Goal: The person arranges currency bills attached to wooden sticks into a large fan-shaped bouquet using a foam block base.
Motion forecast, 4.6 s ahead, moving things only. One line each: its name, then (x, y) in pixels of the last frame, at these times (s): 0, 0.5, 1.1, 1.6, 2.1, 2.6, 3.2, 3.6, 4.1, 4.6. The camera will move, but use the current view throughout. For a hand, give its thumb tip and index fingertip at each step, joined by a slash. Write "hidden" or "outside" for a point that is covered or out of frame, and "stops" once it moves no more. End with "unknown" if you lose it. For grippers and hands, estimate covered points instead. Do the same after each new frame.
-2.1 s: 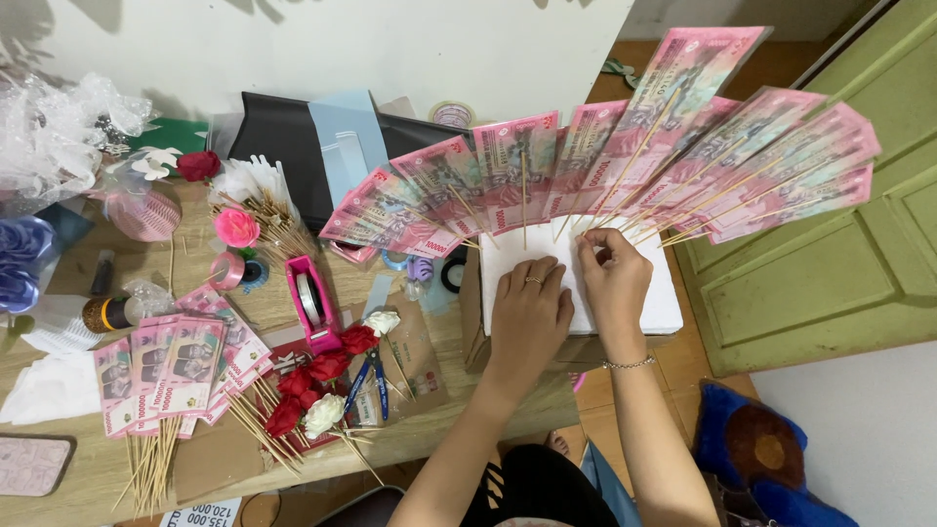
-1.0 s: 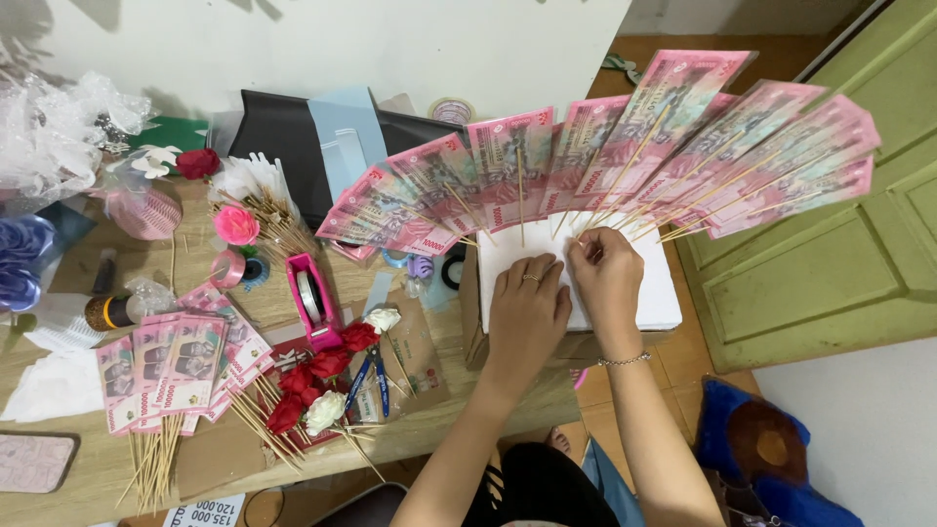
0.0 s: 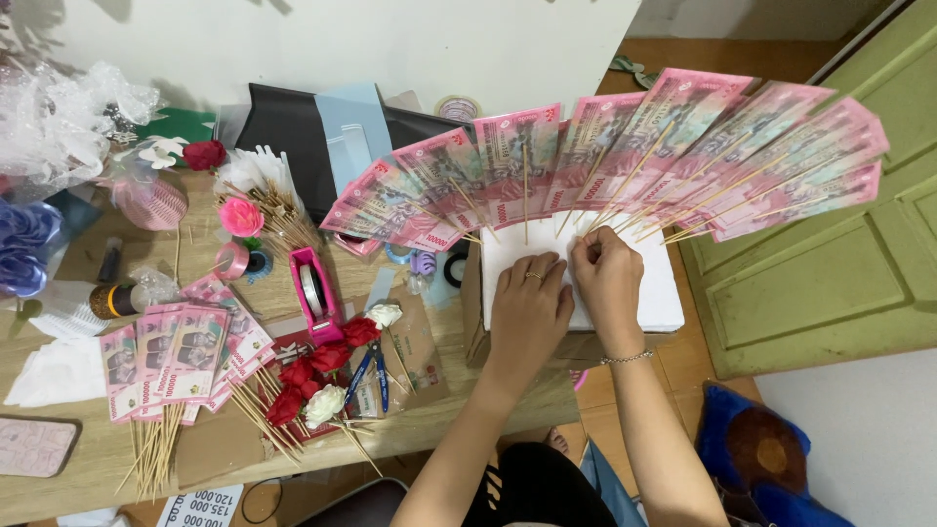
pink banknote on a wooden stick: (668, 141) (673, 143) (661, 122) stops
pink banknote on a wooden stick: hidden hidden hidden hidden hidden hidden (239, 293) (396, 212) (653, 97) (563, 111)
pink banknote on a wooden stick: hidden hidden hidden hidden hidden hidden (236, 298) (378, 222) (397, 148) (459, 135)
left hand: (566, 285)/(563, 265) (567, 286)/(564, 265) (567, 282)/(565, 263) (455, 330)/(454, 310) (176, 477)/(180, 470) (178, 416)/(170, 415) (307, 394)/(305, 388) (442, 349)/(440, 337) (503, 253)/(502, 250) (498, 227)/(499, 224)
right hand: (580, 243)/(582, 253) (583, 243)/(584, 253) (587, 247)/(588, 244) (592, 305)/(577, 303) (362, 421)/(346, 439) (396, 395)/(383, 402) (342, 410)/(332, 406) (451, 362)/(450, 352) (564, 245)/(567, 241) (542, 228)/(542, 224)

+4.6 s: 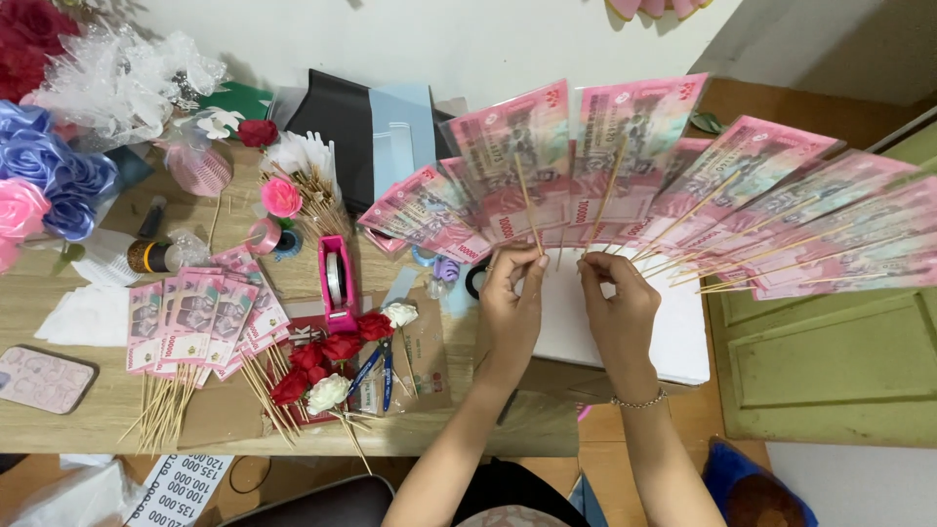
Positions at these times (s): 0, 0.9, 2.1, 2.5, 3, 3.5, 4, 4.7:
pink banknote on a wooden stick: (627, 152) (613, 134) (611, 149) (608, 150) (606, 148) (608, 154) (599, 153) (599, 153)
pink banknote on a wooden stick: (518, 161) (495, 175) (507, 140) (523, 133) (506, 139) (512, 155) (511, 159) (509, 172)
left hand: (542, 258)/(543, 255) (537, 255)/(538, 257) (538, 250)/(537, 250) (546, 249)/(541, 250) (541, 252)/(538, 255) (542, 260)/(540, 261) (541, 265)/(538, 265) (601, 280)/(614, 237)
right hand: (585, 264)/(586, 261) (580, 259)/(580, 256) (580, 269)/(579, 270) (581, 271)/(580, 271) (577, 268)/(577, 267) (580, 268)/(581, 266) (635, 259)/(646, 260) (643, 260)/(646, 259)

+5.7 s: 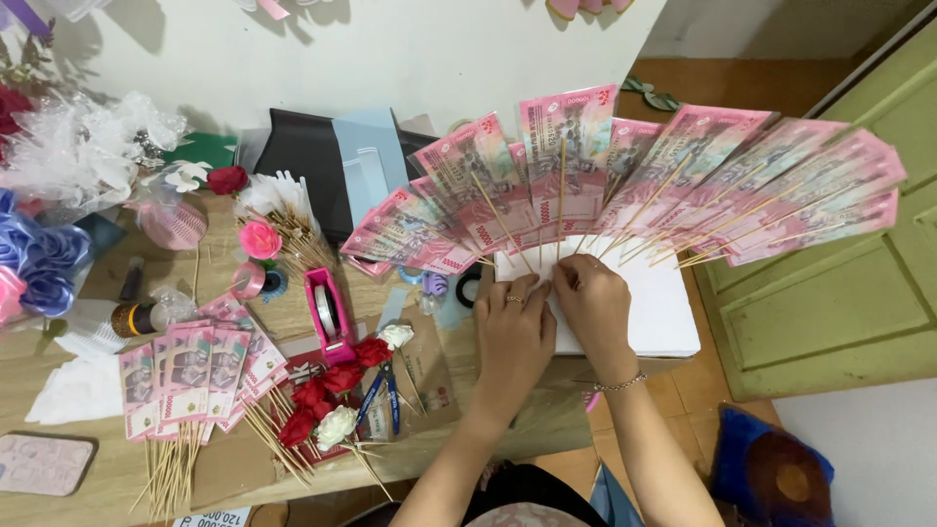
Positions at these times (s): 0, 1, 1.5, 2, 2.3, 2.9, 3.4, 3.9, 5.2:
pink banknote on a wooden stick: (567, 155) (610, 153) (593, 158) (591, 171) (594, 174) stops
pink banknote on a wooden stick: (477, 181) (477, 181) (477, 181) (477, 181) (477, 181) (491, 187) (503, 149) (508, 152) (516, 174)
left hand: (542, 306)/(549, 289) (540, 303)/(545, 287) (540, 304)/(545, 288) (541, 306)/(545, 289) (526, 308)/(538, 289) (510, 313)/(502, 284) stops
right hand: (561, 271)/(562, 272) (569, 268)/(570, 274) (566, 270)/(571, 274) (566, 267)/(568, 277) (563, 268)/(569, 273) (535, 275)/(535, 279) (539, 258)/(538, 262) (540, 263)/(538, 267) (543, 274)/(545, 284)

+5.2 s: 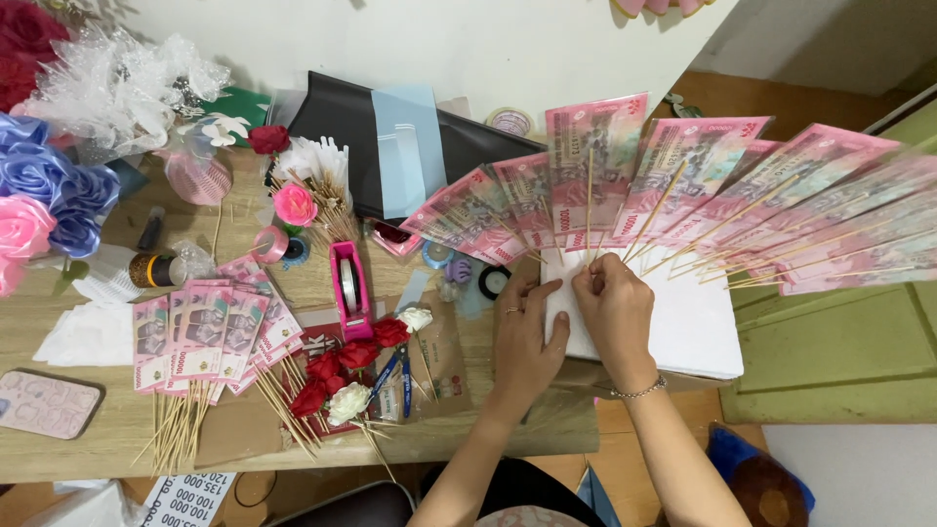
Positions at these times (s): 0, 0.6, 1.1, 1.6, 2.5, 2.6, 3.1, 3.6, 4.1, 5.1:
pink banknote on a wooden stick: (593, 165) (597, 180) (580, 176) (575, 184) hidden hidden hidden hidden hidden hidden
left hand: (561, 309)/(559, 277) (559, 311)/(556, 281) (558, 311)/(555, 282) (558, 312)/(555, 283) (391, 387)/(394, 372) (316, 420)/(326, 410) (185, 419)/(178, 417) (194, 391)/(183, 393) (190, 383)/(182, 388) (274, 388)/(290, 375)
right hand: (590, 273)/(593, 283) (588, 279)/(594, 288) (585, 274)/(589, 276) (586, 277)/(590, 286) (515, 315)/(528, 332) (459, 348)/(472, 359) (272, 420)/(264, 417) (274, 399)/(290, 391) (274, 376)/(283, 373) (341, 401)/(341, 413)

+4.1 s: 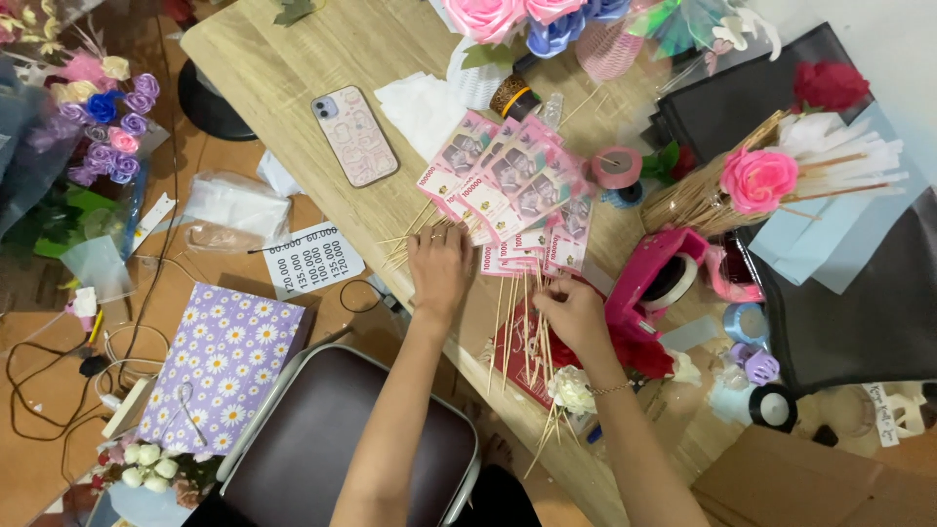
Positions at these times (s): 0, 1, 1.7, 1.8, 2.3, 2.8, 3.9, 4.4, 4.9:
pink banknote on a wooden stick: (527, 234) (608, 274) outside outside outside outside outside outside outside
left hand: (467, 239)/(459, 237) (586, 354)/(596, 348) outside outside outside outside outside outside outside
right hand: (533, 303)/(537, 303) (645, 442)/(630, 449) outside outside outside outside outside outside outside

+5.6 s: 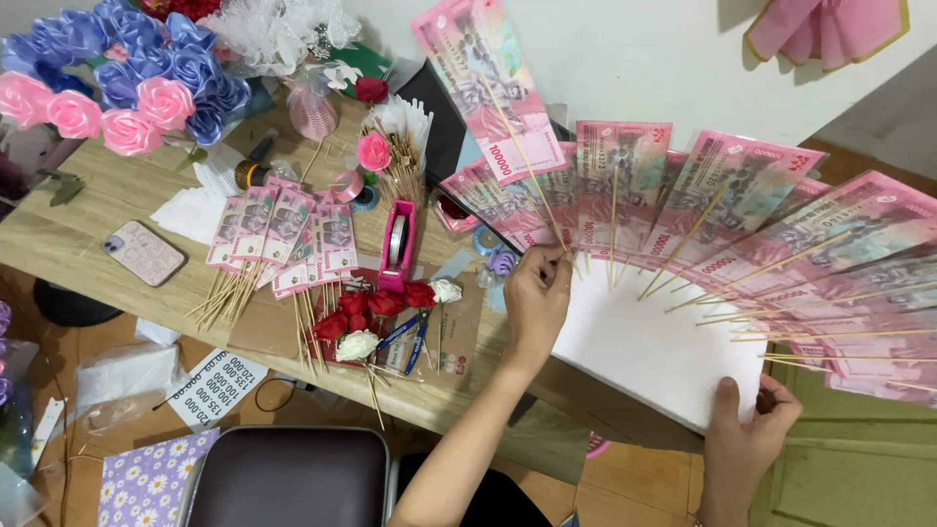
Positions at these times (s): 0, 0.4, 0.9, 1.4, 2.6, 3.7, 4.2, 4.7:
pink banknote on a wooden stick: (489, 85) (485, 82) (504, 90) (512, 96) (502, 104) (536, 113) (335, 88) (307, 226)
left hand: (565, 258)/(566, 257) (564, 259)/(564, 259) (569, 268)/(567, 267) (571, 270)/(572, 270) (573, 259)/(567, 271) (577, 267)/(573, 274) (497, 231)/(493, 250) (343, 320)/(345, 317)
right hand: (731, 383)/(760, 383) (729, 381)/(759, 380) (728, 381)/(760, 382) (731, 382)/(762, 383) (727, 372)/(757, 372) (731, 371)/(763, 375) (732, 371)/(767, 372) (574, 358)/(586, 346)

